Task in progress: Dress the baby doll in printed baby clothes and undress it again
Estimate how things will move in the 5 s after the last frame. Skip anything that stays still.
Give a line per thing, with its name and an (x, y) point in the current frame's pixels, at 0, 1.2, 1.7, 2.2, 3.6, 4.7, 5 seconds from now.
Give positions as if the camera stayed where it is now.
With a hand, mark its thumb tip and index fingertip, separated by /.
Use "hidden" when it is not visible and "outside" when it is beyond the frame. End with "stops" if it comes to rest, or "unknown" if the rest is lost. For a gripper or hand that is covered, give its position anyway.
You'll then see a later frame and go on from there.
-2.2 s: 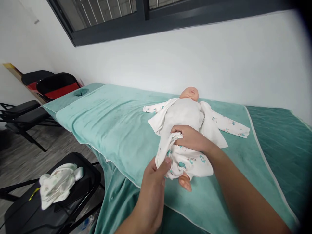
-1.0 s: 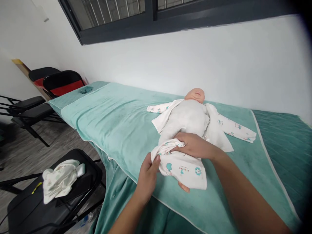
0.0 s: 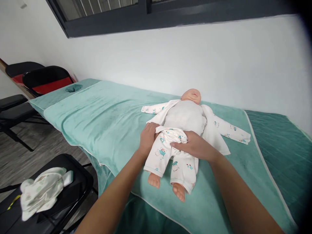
white printed baby pants: (172, 150) (175, 154) (174, 155) (175, 155) (175, 155) (175, 157) (176, 158)
white printed baby shirt: (213, 130) (213, 130) (213, 130) (212, 132) (214, 138) (203, 128) (203, 128)
left hand: (160, 130)/(161, 129) (160, 135)/(160, 136) (159, 135)/(158, 135) (149, 117)/(150, 118) (138, 116)/(139, 114) (158, 132)/(159, 131) (159, 140)/(162, 137)
right hand: (173, 143)/(170, 140) (189, 131)/(191, 131) (187, 139)/(192, 147) unknown

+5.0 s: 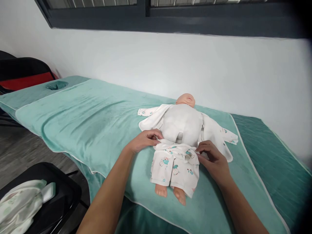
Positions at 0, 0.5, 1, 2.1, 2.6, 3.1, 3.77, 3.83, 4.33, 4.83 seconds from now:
white printed baby pants: (175, 161) (175, 162) (174, 162) (177, 154) (175, 151) (174, 150) (174, 148) (174, 148) (175, 148) (176, 149)
left hand: (161, 143)/(163, 141) (160, 146)/(161, 141) (160, 147)/(159, 142) (160, 130)/(156, 132) (162, 132)/(161, 132) (170, 120)/(168, 121) (165, 117)/(165, 118) (165, 117)/(165, 119) (165, 118)/(165, 119) (171, 120)/(172, 120)
right hand: (196, 154)/(197, 152) (195, 157)/(199, 156) (194, 158)/(197, 157) (203, 135)/(206, 138) (195, 128)/(196, 129) (196, 128)/(198, 129) (198, 129)/(199, 131) (197, 132)/(198, 131) (200, 132)/(200, 129) (199, 135)/(195, 129)

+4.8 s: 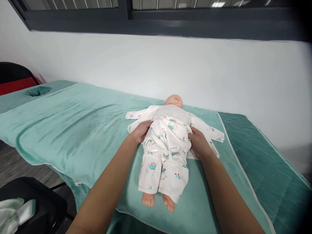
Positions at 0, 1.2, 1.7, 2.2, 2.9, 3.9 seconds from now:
left hand: (158, 122)/(160, 122) (155, 121)/(155, 120) (155, 121)/(155, 121) (155, 121)/(156, 120) (156, 121)/(157, 119) (163, 111)/(161, 115)
right hand: (186, 136)/(183, 131) (188, 134)/(188, 131) (188, 135)/(189, 130) (188, 134)/(189, 128) (184, 128)/(184, 126) (184, 114)/(189, 119)

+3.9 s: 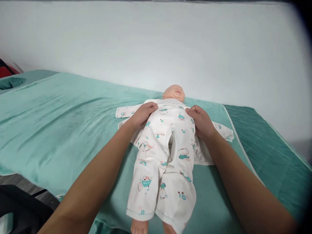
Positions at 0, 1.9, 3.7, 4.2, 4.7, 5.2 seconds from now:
left hand: (160, 106)/(158, 111) (155, 117)/(156, 120) unknown
right hand: (186, 109)/(192, 116) (184, 129)/(178, 122) (183, 122)/(185, 124) (182, 120)/(179, 116) (184, 120)/(182, 120) (186, 121)/(182, 122)

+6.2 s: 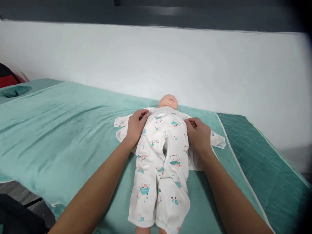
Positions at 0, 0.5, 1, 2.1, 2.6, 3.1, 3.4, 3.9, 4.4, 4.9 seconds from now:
left hand: (149, 114)/(150, 112) (159, 114)/(157, 116) (161, 106)/(156, 109) (158, 110)/(160, 109) (157, 111)/(164, 110) (154, 112)/(161, 110) (153, 112)/(159, 110) (152, 113)/(159, 110) (156, 110)/(154, 112) (155, 112)/(154, 112)
right hand: (186, 120)/(185, 121) (178, 120)/(179, 120) (178, 115)/(179, 118) (181, 114)/(180, 115) (182, 117)/(176, 113) (172, 132)/(161, 120) (162, 133)/(154, 133) (163, 132)/(156, 129) (169, 133)/(167, 127) (165, 132)/(156, 131)

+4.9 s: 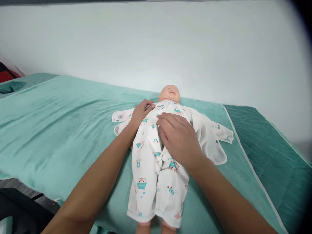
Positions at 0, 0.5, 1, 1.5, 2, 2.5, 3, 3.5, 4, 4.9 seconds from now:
left hand: (154, 105)/(154, 105) (151, 109)/(152, 107) (147, 115)/(150, 113) (142, 120)/(144, 115) (136, 125)/(140, 121) (137, 126)/(141, 124) (138, 126)/(141, 126) (137, 126)/(142, 127) (143, 128)/(146, 125) (142, 159)/(147, 144)
right hand: (165, 128)/(156, 126) (162, 131)/(159, 132) (161, 144)/(157, 139) (183, 232)/(180, 213) (180, 216)/(174, 206) outside (155, 219)/(148, 220) outside (188, 174)/(182, 160) (177, 165)/(173, 159)

